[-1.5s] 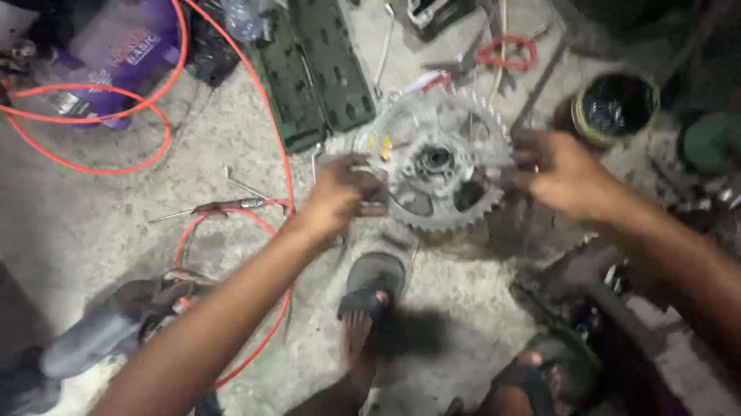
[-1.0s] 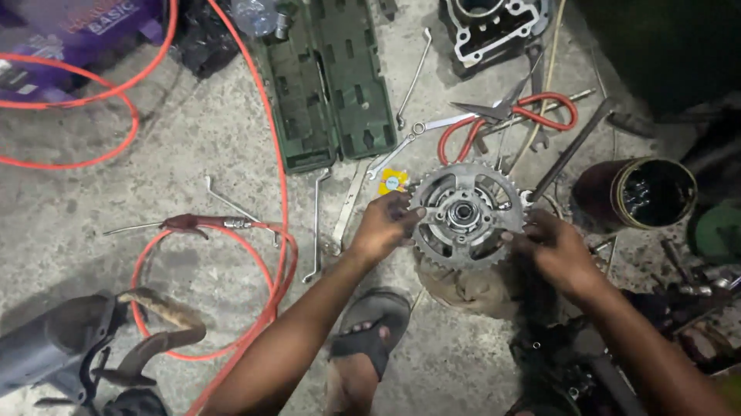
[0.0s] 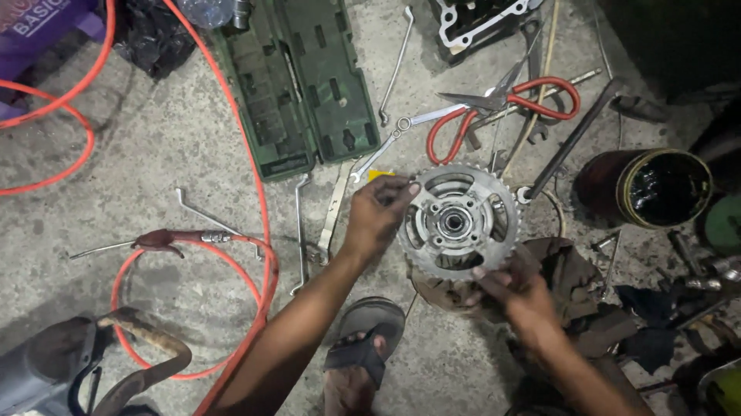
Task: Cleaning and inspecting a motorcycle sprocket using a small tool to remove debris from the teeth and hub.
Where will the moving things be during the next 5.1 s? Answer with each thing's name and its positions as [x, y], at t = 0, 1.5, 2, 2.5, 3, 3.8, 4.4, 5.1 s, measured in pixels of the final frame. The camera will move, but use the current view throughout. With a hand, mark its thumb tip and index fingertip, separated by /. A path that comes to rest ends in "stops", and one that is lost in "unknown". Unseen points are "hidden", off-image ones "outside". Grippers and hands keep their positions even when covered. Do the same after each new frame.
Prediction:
steel toothed sprocket: [457, 222] [483, 229] [520, 274] [518, 281] [541, 293] [528, 282] [516, 268] [514, 269]
round metal hub with bearing: [454, 222] [498, 240] [539, 290] [547, 310] stops
dirty brown rag: [556, 277] [556, 277] [602, 292] [658, 302] [733, 356] stops
left hand: [414, 192]/[412, 186] [460, 240]/[427, 232] [503, 275]/[459, 238] [501, 286]/[482, 255] [520, 298]/[527, 289] [526, 290]/[474, 250] [497, 278]/[464, 244] [465, 249]/[459, 239]
right hand: [481, 277]/[482, 268] [506, 232]/[517, 210] [623, 268]/[630, 245] [629, 287]/[648, 270] [545, 265]/[543, 249] [561, 263]/[550, 252] [534, 283]/[533, 251] [558, 291]/[564, 276]

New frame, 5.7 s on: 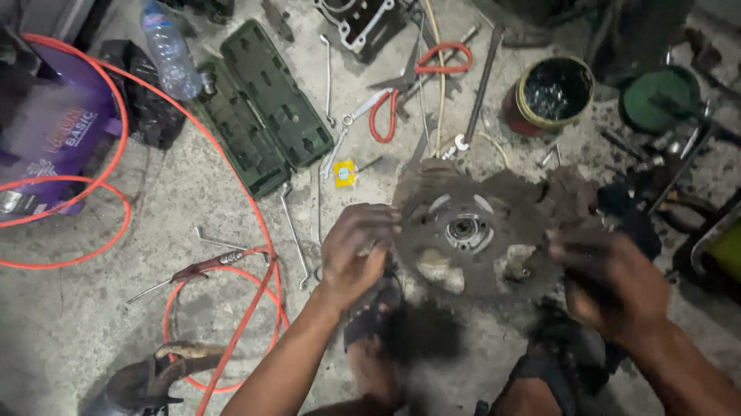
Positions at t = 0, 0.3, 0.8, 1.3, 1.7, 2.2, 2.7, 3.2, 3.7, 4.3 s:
steel toothed sprocket: [477, 252] [486, 245] [484, 243] [469, 218] [461, 225] [460, 229] [462, 225] [466, 225] [466, 229] [472, 231]
dirty brown rag: [558, 196] [558, 196] [558, 196] [558, 196] [558, 196] [558, 196] [558, 196] [577, 177] [501, 203] [578, 187]
left hand: [393, 243]/[397, 232] [398, 254]/[399, 230] [400, 244]/[394, 245] [416, 222]/[412, 213] [419, 228]/[410, 223] [422, 243]/[411, 239] [421, 233]/[411, 229] [385, 202]/[389, 204] [492, 274]/[459, 187] [505, 273]/[453, 196]
right hand: [569, 280]/[557, 255] [572, 289]/[575, 264] [569, 293]/[571, 265] [529, 227]/[533, 210] [519, 225]/[515, 206] [505, 218]/[510, 201] [516, 225]/[517, 205] [623, 196]/[635, 187] [506, 266]/[507, 234] [628, 193]/[633, 195]

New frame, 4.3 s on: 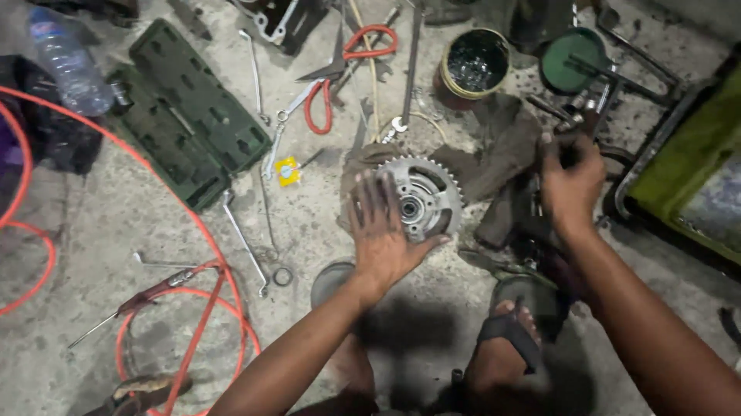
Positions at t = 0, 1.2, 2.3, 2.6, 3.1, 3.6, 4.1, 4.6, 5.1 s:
small dark abrasive scrap: hidden [444, 185] [444, 192] [439, 196] [413, 180] [414, 178] [421, 177] [419, 172] [410, 172]
left hand: [451, 242]/[387, 174] [435, 238]/[394, 167] [442, 242]/[394, 162] [439, 245]/[395, 163] [443, 243]/[391, 163] [443, 239]/[388, 163] [439, 241]/[380, 172] [428, 236]/[350, 182] [427, 244]/[350, 187]
right hand: [551, 142]/[556, 143] [447, 205]/[446, 185] [452, 220]/[450, 194] [444, 226]/[438, 198] [423, 201]/[407, 181] [429, 200]/[416, 185] [436, 201]/[416, 186] [434, 180]/[423, 173] [424, 178]/[399, 169]

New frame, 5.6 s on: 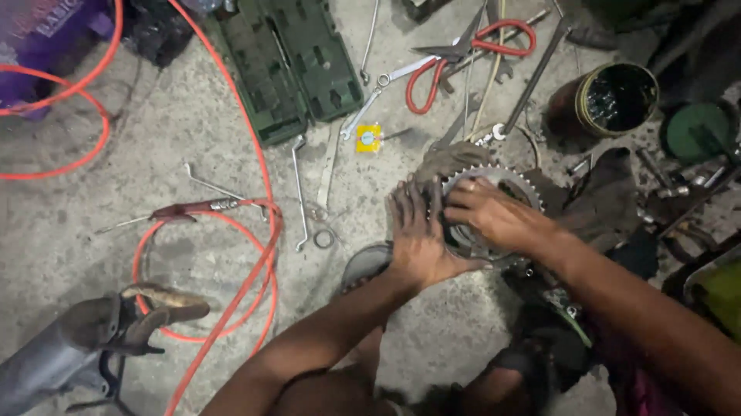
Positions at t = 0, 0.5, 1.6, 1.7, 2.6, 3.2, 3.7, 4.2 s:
steel toothed sprocket: [492, 215] [491, 215] [496, 220] [495, 219] [497, 220] [493, 215] [490, 194] [494, 172]
round metal hub with bearing: [486, 223] [486, 223] [486, 223] [486, 223] [486, 223] [486, 223] [488, 194] [490, 172]
small dark abrasive scrap: [453, 199] [459, 205] [497, 247] [496, 245] [473, 219] [475, 220] [498, 224] [540, 211]
left hand: [489, 264]/[438, 182] [487, 263]/[434, 183] [469, 186]/[453, 192] [463, 184]/[454, 191] [459, 181]/[451, 194] [452, 177]/[446, 191] [448, 158]/[443, 171] [452, 154]/[409, 141]
right hand: [467, 219]/[440, 217] [484, 240]/[451, 209] [501, 264]/[497, 251] [501, 264]/[493, 247] [463, 232]/[459, 215] [462, 238]/[471, 224] [510, 225]/[511, 221] [556, 223]/[559, 223]

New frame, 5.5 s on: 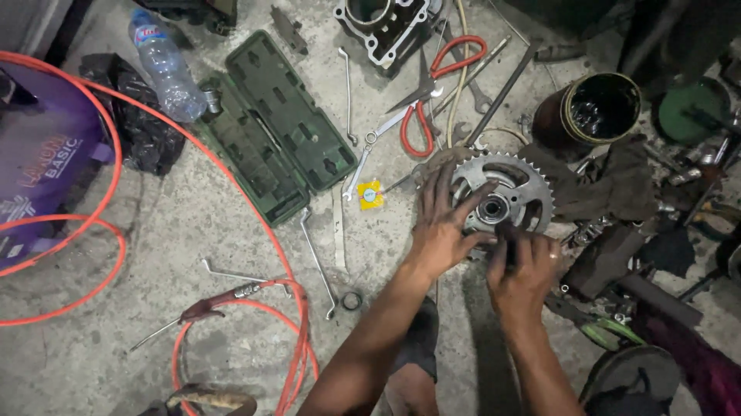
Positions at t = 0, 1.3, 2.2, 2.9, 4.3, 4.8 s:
small dark abrasive scrap: [509, 233] [487, 197] [532, 238] [543, 218] [570, 248] [570, 248]
left hand: [499, 238]/[496, 184] [485, 247]/[440, 176] [486, 247]/[436, 184] [491, 247]/[440, 186] [439, 212]/[418, 187] [418, 191]/[428, 196]
right hand: [504, 239]/[503, 237] [499, 209]/[495, 193] [559, 232]/[562, 226] [557, 207]/[565, 199] [598, 227]/[619, 218] [452, 227]/[447, 206]

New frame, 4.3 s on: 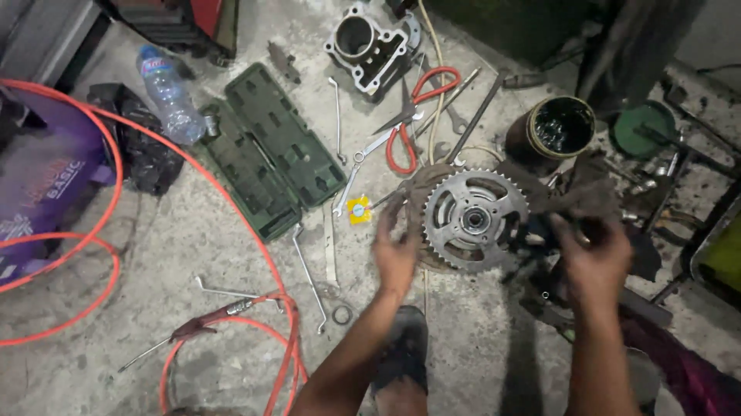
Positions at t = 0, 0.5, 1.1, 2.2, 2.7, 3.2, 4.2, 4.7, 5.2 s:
small dark abrasive scrap: [533, 233] [533, 233] [533, 233] [533, 233] [502, 230] [495, 229] [532, 205] [489, 194] [471, 188]
left hand: [419, 221]/[399, 199] [400, 206]/[410, 211] [401, 211]/[417, 205] [445, 232]/[432, 236] [448, 230]/[437, 236] [447, 231]/[433, 237] [493, 243]/[471, 187] [484, 240]/[465, 185] [482, 238]/[461, 185]
right hand: [559, 225]/[575, 215] [432, 235]/[426, 215] [433, 210]/[438, 185] [498, 276]/[495, 255] [491, 243]/[491, 239] [491, 251]/[481, 242] [518, 206]/[527, 196] [482, 206]/[478, 202] [484, 227]/[467, 189]

